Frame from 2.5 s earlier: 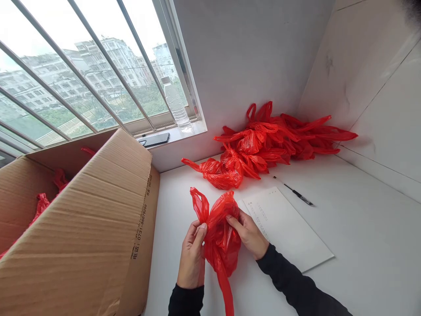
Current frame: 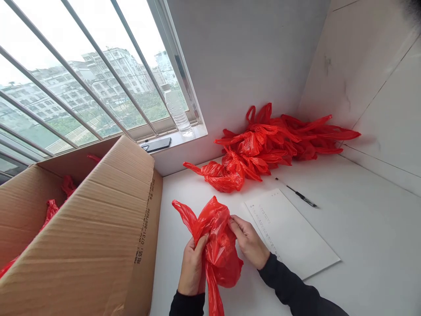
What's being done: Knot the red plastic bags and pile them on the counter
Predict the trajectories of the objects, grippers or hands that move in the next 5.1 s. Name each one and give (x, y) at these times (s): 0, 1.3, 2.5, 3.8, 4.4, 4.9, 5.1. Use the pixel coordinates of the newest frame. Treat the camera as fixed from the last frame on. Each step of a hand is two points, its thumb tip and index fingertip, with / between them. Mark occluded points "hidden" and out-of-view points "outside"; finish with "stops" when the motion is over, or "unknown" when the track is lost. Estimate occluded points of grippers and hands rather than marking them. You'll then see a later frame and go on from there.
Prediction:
red plastic bag: (217, 241) (205, 233) (212, 228) (211, 230) (208, 228) (217, 224) (221, 222)
right hand: (230, 219)/(221, 225) (216, 246)/(218, 231) (222, 230)/(220, 221) (221, 233)/(224, 217) (223, 230)/(224, 226) (228, 224)/(220, 217) (234, 214)/(223, 215)

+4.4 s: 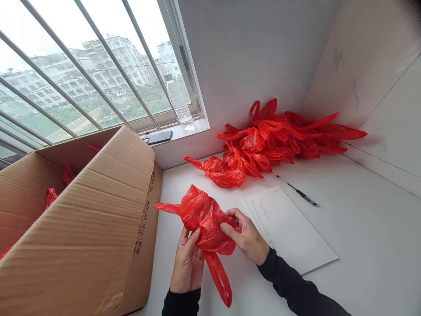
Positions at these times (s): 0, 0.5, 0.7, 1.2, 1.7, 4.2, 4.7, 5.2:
red plastic bag: (207, 221) (217, 218) (221, 216) (217, 226) (208, 252) hidden hidden hidden
red plastic bag: (223, 172) (223, 172) (223, 172) (223, 172) (223, 172) (223, 172) (218, 170) (205, 238)
left hand: (202, 228)/(194, 212) (196, 227)/(196, 212) (196, 230)/(194, 223) (196, 231)/(196, 226) (193, 252)/(192, 249) unknown
right hand: (223, 224)/(223, 220) (227, 218)/(220, 211) (234, 209)/(223, 210) (229, 219)/(218, 220) (230, 241)/(219, 232) (214, 222)/(213, 228) (211, 187)/(207, 182) (194, 279)/(185, 273)

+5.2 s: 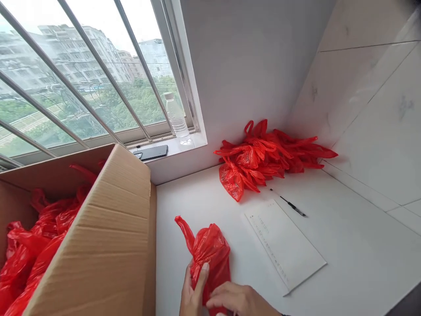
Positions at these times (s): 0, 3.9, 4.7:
red plastic bag: (210, 259) (198, 251) (209, 245)
left hand: (204, 269)/(202, 260) outside/(60, 266) (217, 228)/(193, 208)
right hand: (215, 311)/(204, 305) (238, 232)/(212, 237) (236, 206)/(220, 201)

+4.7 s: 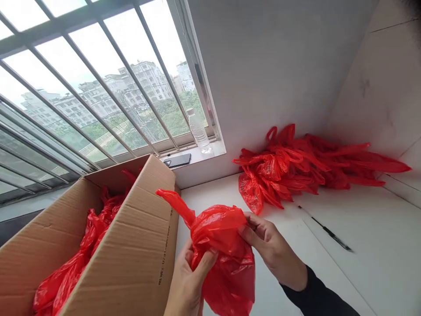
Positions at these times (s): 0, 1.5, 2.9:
red plastic bag: (224, 255) (222, 251) (220, 241)
left hand: (219, 247)/(203, 218) (222, 243)/(206, 222) (222, 240)/(219, 230)
right hand: (240, 227)/(227, 217) (230, 236)/(223, 230) (234, 233)/(229, 232)

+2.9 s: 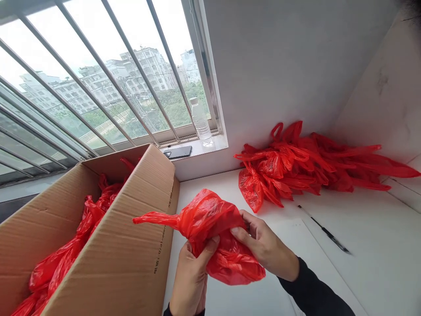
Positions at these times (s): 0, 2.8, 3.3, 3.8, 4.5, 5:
red plastic bag: (251, 188) (248, 184) (246, 182) (233, 233) (246, 284) (242, 261)
right hand: (233, 228)/(228, 227) (245, 205)/(242, 200) (256, 202)/(253, 192) (235, 256)/(233, 259) (249, 253)/(242, 252) (253, 250)/(243, 252)

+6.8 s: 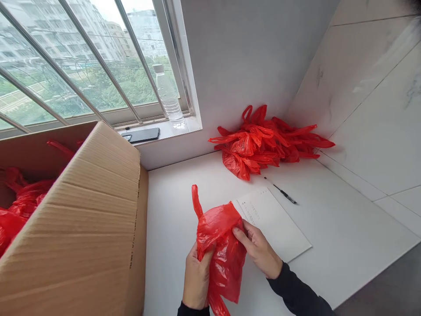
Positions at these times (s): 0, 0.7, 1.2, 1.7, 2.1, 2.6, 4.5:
red plastic bag: (222, 248) (221, 252) (220, 245) (214, 244) (215, 243) (213, 238) (66, 286)
left hand: (216, 241)/(217, 237) (219, 244)/(218, 246) (219, 241)/(218, 235) (215, 238)/(212, 230) (221, 243)/(215, 232) (223, 247)/(216, 230) (62, 256)/(64, 233)
right hand: (235, 229)/(227, 225) (228, 241)/(222, 223) (228, 242)/(225, 228) (230, 245)/(224, 232) (232, 237)/(228, 238) (229, 247)/(226, 238) unknown

